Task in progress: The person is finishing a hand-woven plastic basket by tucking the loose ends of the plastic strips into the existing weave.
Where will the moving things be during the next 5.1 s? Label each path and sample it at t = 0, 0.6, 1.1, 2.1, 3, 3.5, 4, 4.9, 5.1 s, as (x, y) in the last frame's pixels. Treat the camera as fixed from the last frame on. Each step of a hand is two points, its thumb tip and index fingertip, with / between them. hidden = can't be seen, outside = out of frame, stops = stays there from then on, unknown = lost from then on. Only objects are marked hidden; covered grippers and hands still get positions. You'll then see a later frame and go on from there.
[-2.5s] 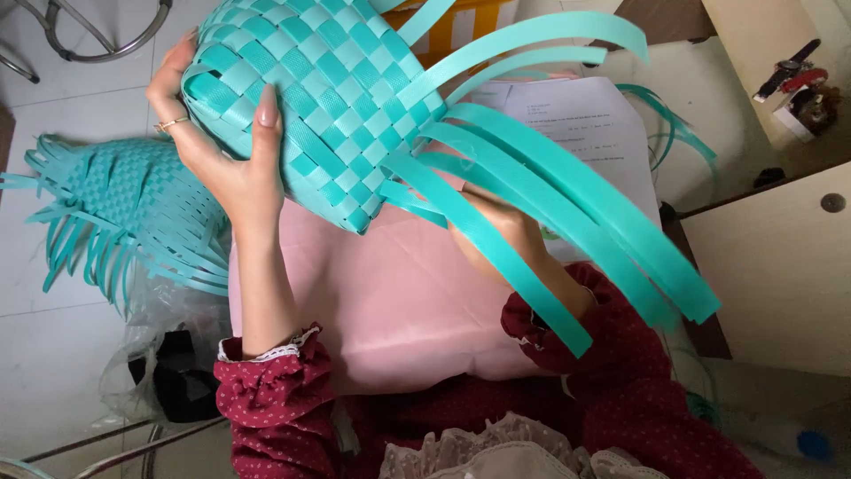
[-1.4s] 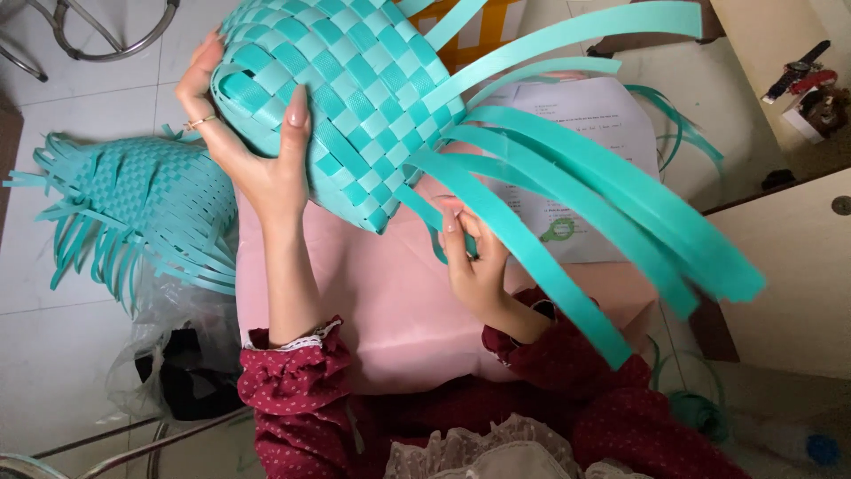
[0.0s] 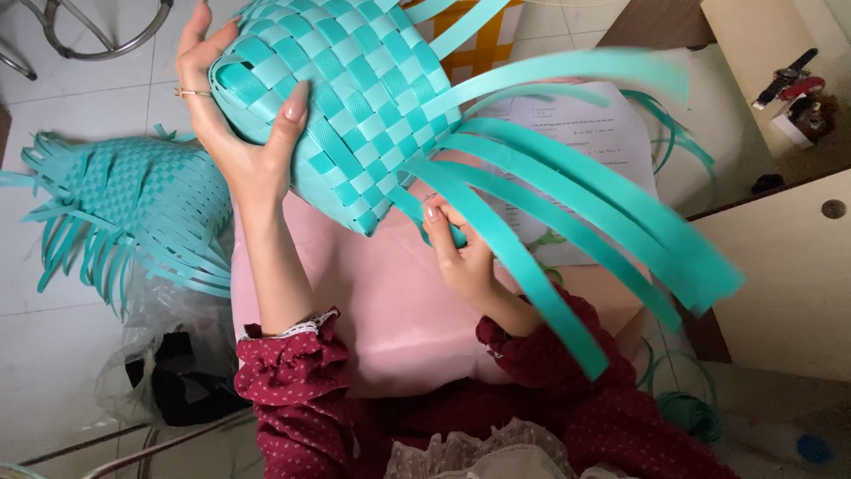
turquoise woven plastic basket: (339, 104) (313, 91) (252, 85) (264, 74) (323, 72) (329, 73) (327, 77) (329, 68) (320, 62)
left hand: (300, 89)/(232, 32) (262, 74)/(181, 27) (186, 69)/(113, 33) (205, 67)/(122, 19) (332, 70)/(246, 22) (314, 64)/(228, 16) (310, 60)/(227, 14) (344, 67)/(259, 18) (330, 60)/(242, 21)
right hand: (431, 211)/(423, 219) (421, 193)/(418, 194) (386, 151)/(390, 157) (419, 150)/(436, 183) (385, 142)/(408, 138) (568, 221)/(534, 214) (747, 349)/(700, 282) (528, 161)/(515, 179) (443, 134)/(439, 150)

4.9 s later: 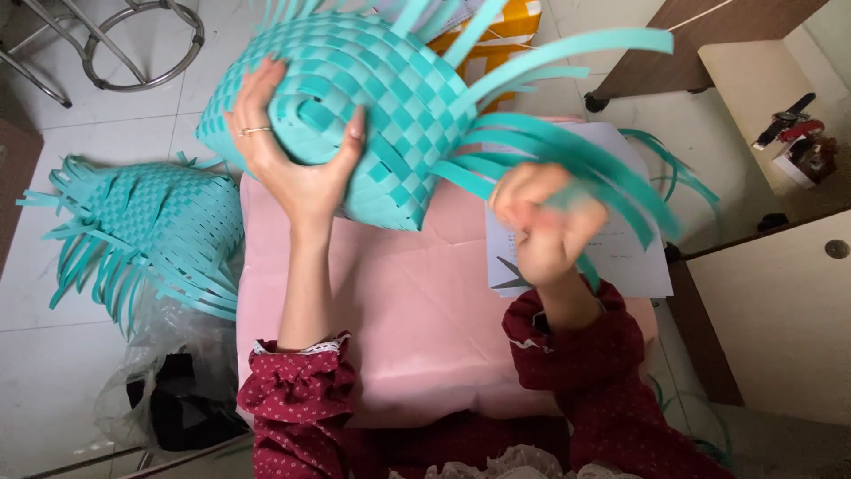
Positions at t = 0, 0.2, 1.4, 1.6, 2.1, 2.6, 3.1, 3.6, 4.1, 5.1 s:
turquoise woven plastic basket: (346, 113) (338, 108) (311, 141) (298, 139) (270, 217) (177, 295) (274, 204) (278, 207) (303, 217) (281, 161)
left hand: (360, 112)/(287, 71) (347, 106)/(272, 73) (427, 153)/(382, 90) (384, 123)/(344, 86) (187, 270)/(136, 224) (145, 348)/(63, 333) (277, 240)/(170, 219) (297, 239)/(187, 210) (276, 215)/(225, 155) (229, 146)/(140, 79)
right hand: (526, 202)/(515, 218) (448, 173)/(444, 188) (449, 182)/(467, 199) (463, 133)/(460, 149) (611, 298)/(557, 306) (373, 280)/(374, 295) (431, 227)/(438, 241) (414, 197)/(420, 212) (442, 292)/(445, 279) (311, 193)/(250, 92)

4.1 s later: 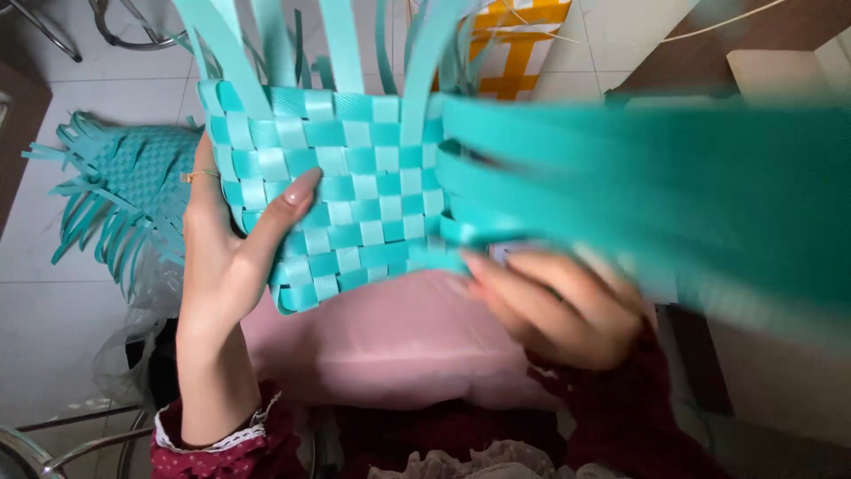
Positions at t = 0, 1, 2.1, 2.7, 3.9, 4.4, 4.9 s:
turquoise woven plastic basket: (332, 186) (310, 128) (336, 124) (337, 125) (347, 132) (341, 119) (342, 120)
left hand: (305, 182)/(256, 116) (259, 107)/(174, 27) (377, 168)/(360, 56) (355, 154)/(366, 85) (369, 175)/(394, 105) (366, 192)/(301, 78) (366, 189)/(362, 114)
right hand: (467, 275)/(473, 262) (372, 154)/(309, 42) (461, 74)/(513, 100) (449, 106)/(510, 134) (429, 137)/(460, 127) (398, 107)/(463, 128) (427, 117)/(421, 70)

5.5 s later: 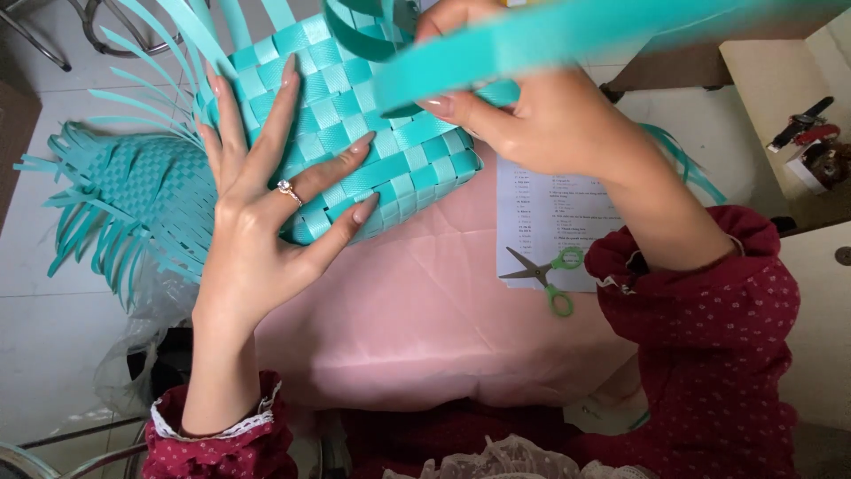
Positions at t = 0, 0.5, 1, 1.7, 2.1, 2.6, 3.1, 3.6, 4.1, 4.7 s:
turquoise woven plastic basket: (339, 122) (341, 129) (342, 131) (343, 130) (350, 130) (345, 130) (345, 136) stops
left hand: (368, 198)/(373, 148) (369, 208)/(350, 200) (369, 206)/(370, 177) (367, 206)/(363, 184) (369, 212)/(369, 181) (369, 210)/(370, 185) (375, 214)/(352, 148) (377, 219)/(319, 125) (381, 218)/(312, 122) (383, 219)/(319, 118)
right hand: (426, 90)/(420, 49) (415, 94)/(432, 75) (433, 86)/(487, 110) (409, 83)/(411, 41) (417, 89)/(464, 123) (469, 97)/(488, 126) (451, 111)/(474, 115) (439, 133)/(418, 119) (419, 141)/(448, 129) (438, 116)/(466, 101)

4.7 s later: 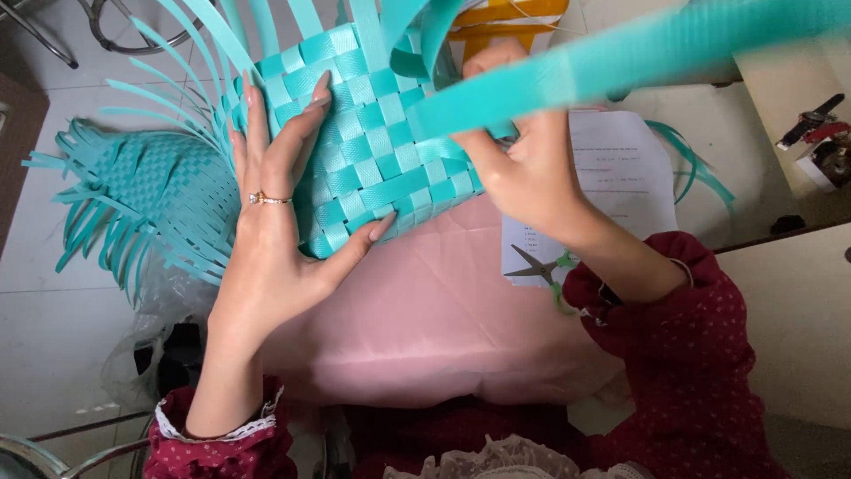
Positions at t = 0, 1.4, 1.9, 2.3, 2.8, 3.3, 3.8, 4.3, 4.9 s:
turquoise woven plastic basket: (352, 136) (356, 137) (352, 138) (363, 132) (358, 127) (361, 116) (357, 118) (349, 121) (341, 124)
left hand: (387, 215)/(324, 113) (383, 218)/(314, 159) (390, 220)/(315, 196) (311, 181)/(311, 206) (252, 181)/(269, 192) (383, 203)/(320, 99) (398, 205)/(319, 88) (405, 215)/(304, 109) (405, 224)/(302, 126)
right hand: (444, 112)/(471, 96) (481, 129)/(486, 96) (469, 125)/(464, 136) (497, 242)/(555, 207) (314, 198)/(315, 174) (305, 199)/(311, 201) (290, 154)/(315, 171) (377, 134)/(346, 82) (377, 109)/(321, 104)

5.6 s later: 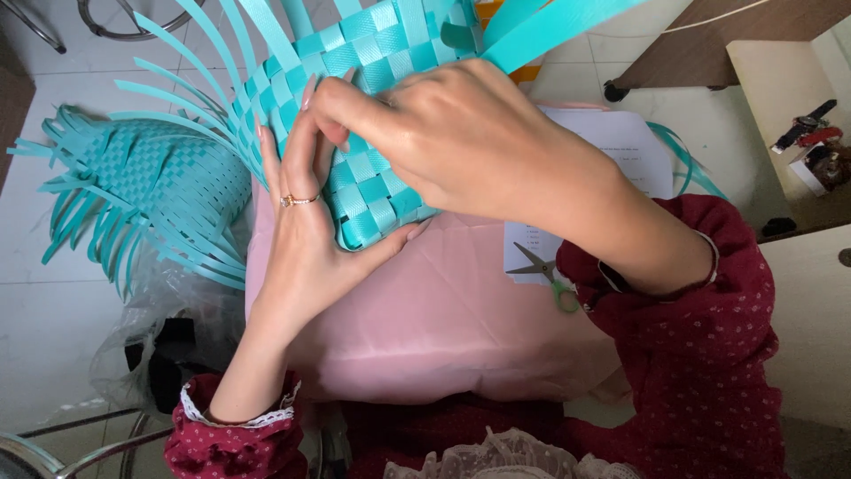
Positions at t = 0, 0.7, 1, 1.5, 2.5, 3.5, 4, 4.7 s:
turquoise woven plastic basket: (362, 113) (362, 117) (363, 116) (368, 113) (372, 108) (382, 108) (388, 125) (383, 125)
left hand: (421, 217)/(320, 120) (417, 217)/(356, 174) (415, 215)/(354, 171) (417, 216)/(346, 172) (345, 158)/(301, 120) (345, 177)/(295, 148) (433, 230)/(351, 120) (423, 223)/(337, 128)
right hand: (407, 120)/(335, 113) (395, 106)/(344, 107) (414, 98)/(356, 112) (423, 103)/(357, 111) (411, 116)/(364, 120) (407, 119)/(361, 112) (429, 143)/(396, 174) (419, 118)/(345, 115)

